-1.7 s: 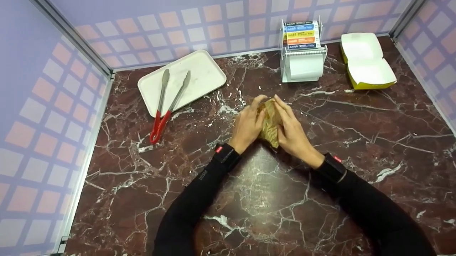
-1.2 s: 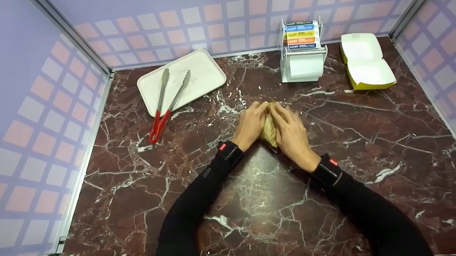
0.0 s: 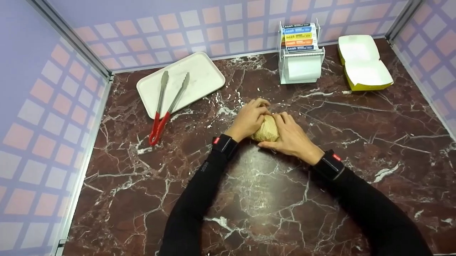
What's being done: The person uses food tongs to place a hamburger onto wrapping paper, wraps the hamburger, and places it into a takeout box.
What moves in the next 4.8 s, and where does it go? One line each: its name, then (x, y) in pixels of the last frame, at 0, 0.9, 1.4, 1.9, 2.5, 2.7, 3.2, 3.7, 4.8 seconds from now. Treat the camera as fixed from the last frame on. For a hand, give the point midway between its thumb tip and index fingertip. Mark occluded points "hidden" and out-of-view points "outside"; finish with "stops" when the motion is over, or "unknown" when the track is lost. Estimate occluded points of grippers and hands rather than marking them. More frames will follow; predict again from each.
left hand: (265, 112) (271, 123) (269, 126) stops
right hand: (262, 127) (263, 128) (270, 129) (270, 128) (270, 129) (271, 129) (289, 98) (310, 64) (305, 71)

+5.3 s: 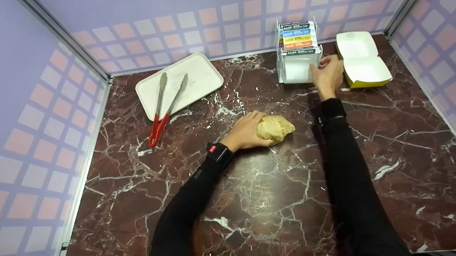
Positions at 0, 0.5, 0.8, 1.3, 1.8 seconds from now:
right hand: (311, 61) (311, 45) (308, 43) stops

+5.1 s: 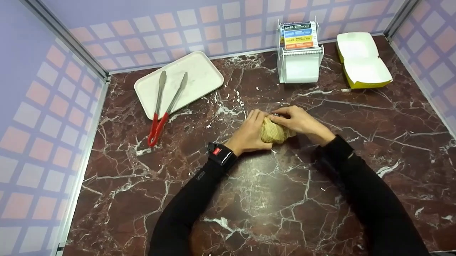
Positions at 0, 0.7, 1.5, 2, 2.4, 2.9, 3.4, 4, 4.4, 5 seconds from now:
hamburger wrapped in tan paper: (274, 129) (275, 129) (275, 127) (272, 124) (270, 126) (265, 127) (258, 126) (262, 125) stops
black sticker label: (277, 115) (278, 117) (276, 114) (272, 113) (270, 116) (266, 115) (259, 113) stops
left hand: (269, 128) (271, 127) (271, 126) (266, 123) (265, 127) (263, 118) (255, 123) stops
right hand: (268, 113) (266, 116) (266, 112) (265, 114) (265, 119) (267, 126) (261, 121) (272, 111) (363, 50) (359, 64)

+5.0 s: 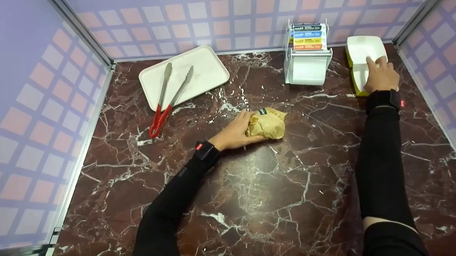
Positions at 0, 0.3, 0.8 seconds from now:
yellow and white clamshell takeout box: (369, 65) (374, 77) hidden

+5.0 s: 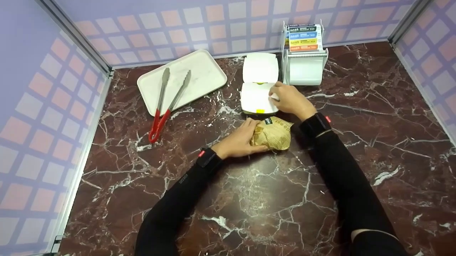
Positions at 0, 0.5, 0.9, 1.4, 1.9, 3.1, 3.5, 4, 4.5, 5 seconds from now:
hamburger wrapped in tan paper: (271, 134) (271, 134) (271, 134) (270, 135) (270, 94) (268, 101) stops
black sticker label: (268, 121) (268, 121) (269, 121) (268, 121) (270, 79) (266, 88) (266, 88) (267, 88) (268, 88) (268, 92)
left hand: (263, 132) (263, 132) (263, 132) (264, 132) (259, 86) (254, 97) (254, 98) (254, 100) (256, 103) (254, 105)
right hand: (268, 97) (274, 95) (274, 92) (273, 131) (278, 91) (274, 96) (274, 91) (277, 93) (278, 96) (279, 100)

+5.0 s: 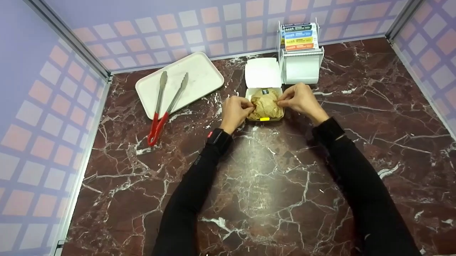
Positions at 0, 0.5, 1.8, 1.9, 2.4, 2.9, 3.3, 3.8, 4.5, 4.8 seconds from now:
yellow and white clamshell takeout box: (264, 89) (264, 95) (264, 102) stops

